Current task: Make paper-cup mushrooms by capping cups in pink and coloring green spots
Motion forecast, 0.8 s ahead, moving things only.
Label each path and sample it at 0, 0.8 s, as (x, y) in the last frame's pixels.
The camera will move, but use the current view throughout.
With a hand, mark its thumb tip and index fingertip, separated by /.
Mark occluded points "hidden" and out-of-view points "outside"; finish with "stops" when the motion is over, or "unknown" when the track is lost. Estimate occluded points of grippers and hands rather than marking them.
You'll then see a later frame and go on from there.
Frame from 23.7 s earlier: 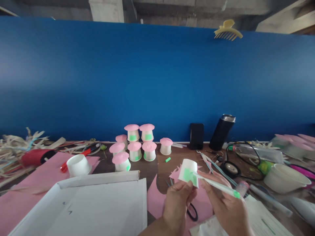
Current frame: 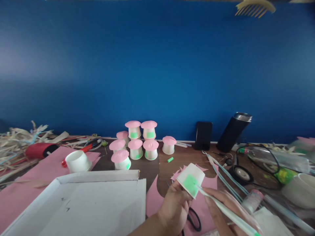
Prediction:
left hand: (197, 197)/(196, 177) (195, 205)/(196, 173)

